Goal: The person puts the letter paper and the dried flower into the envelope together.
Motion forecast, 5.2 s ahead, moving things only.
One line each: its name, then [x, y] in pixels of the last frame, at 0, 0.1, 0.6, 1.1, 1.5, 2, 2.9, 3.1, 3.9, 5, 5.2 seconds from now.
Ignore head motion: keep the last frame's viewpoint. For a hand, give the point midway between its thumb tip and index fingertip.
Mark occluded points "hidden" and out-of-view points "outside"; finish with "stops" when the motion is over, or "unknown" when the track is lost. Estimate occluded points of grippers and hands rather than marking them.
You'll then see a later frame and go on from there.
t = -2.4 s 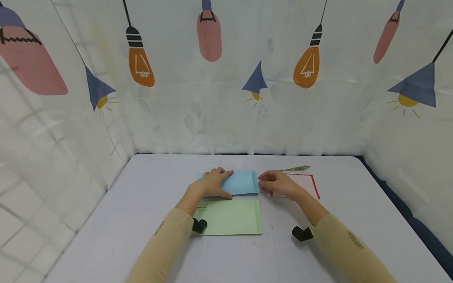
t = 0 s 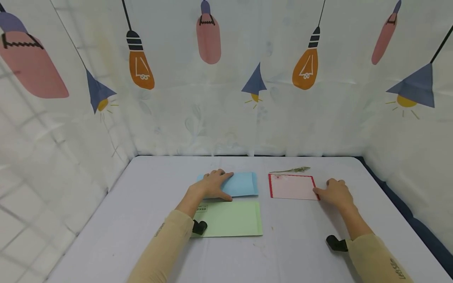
pink letter paper with red border: [293, 187] [293, 187] [293, 187] [292, 187] [292, 187] [290, 190] [290, 185] [289, 183] [285, 178] stops
right hand: [319, 190] [318, 189] [313, 189] [309, 189] [308, 187] [308, 188] [308, 182] [306, 182] [301, 181] [304, 176] [301, 175]

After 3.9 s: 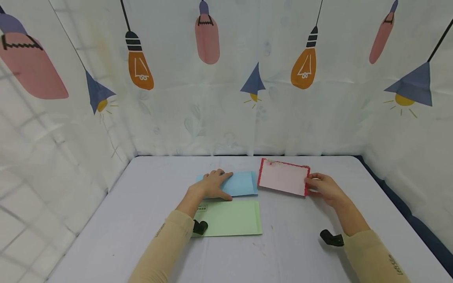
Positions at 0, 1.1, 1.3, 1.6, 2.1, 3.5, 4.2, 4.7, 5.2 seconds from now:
pink letter paper with red border: [284, 177] [286, 175] [282, 175] [277, 178] [274, 181] [276, 182] [267, 183] [259, 183] [253, 183]
right hand: [301, 180] [304, 175] [300, 174] [292, 176] [289, 180] [290, 177] [281, 177] [275, 178] [269, 179]

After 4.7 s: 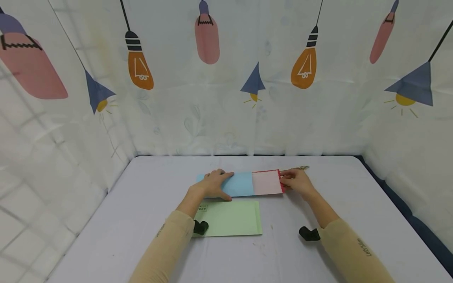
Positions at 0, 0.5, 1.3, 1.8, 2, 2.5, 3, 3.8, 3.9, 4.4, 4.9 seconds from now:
pink letter paper with red border: [259, 183] [254, 183] [247, 184] [243, 184] [240, 185] [235, 185] [232, 185] hidden hidden hidden hidden
right hand: [275, 178] [269, 179] [262, 181] [258, 182] [256, 182] [251, 182] [248, 182] [245, 181] [245, 181] [254, 178] [288, 164]

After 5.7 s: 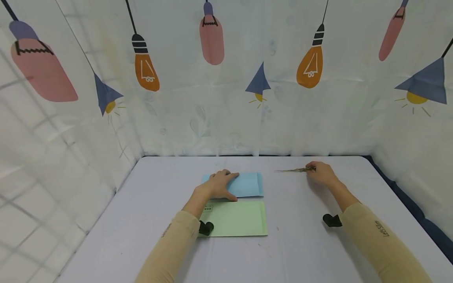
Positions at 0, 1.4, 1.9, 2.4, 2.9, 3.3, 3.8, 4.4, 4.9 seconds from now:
dried flower sprig: [297, 171] [295, 167] [284, 178] [282, 183] [274, 185] [266, 186] [262, 184] [260, 182] [259, 182]
right hand: [303, 170] [301, 174] [294, 184] [292, 189] [282, 189] [274, 188] [270, 184] [266, 181] [260, 183]

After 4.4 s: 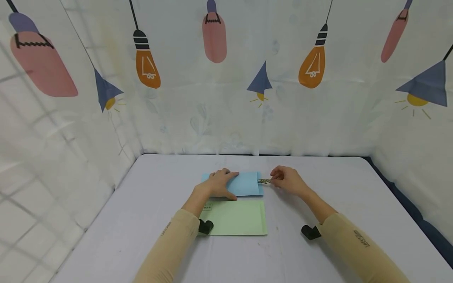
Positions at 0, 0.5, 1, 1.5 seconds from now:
right hand: [266, 181] [260, 183] [256, 184] [253, 184]

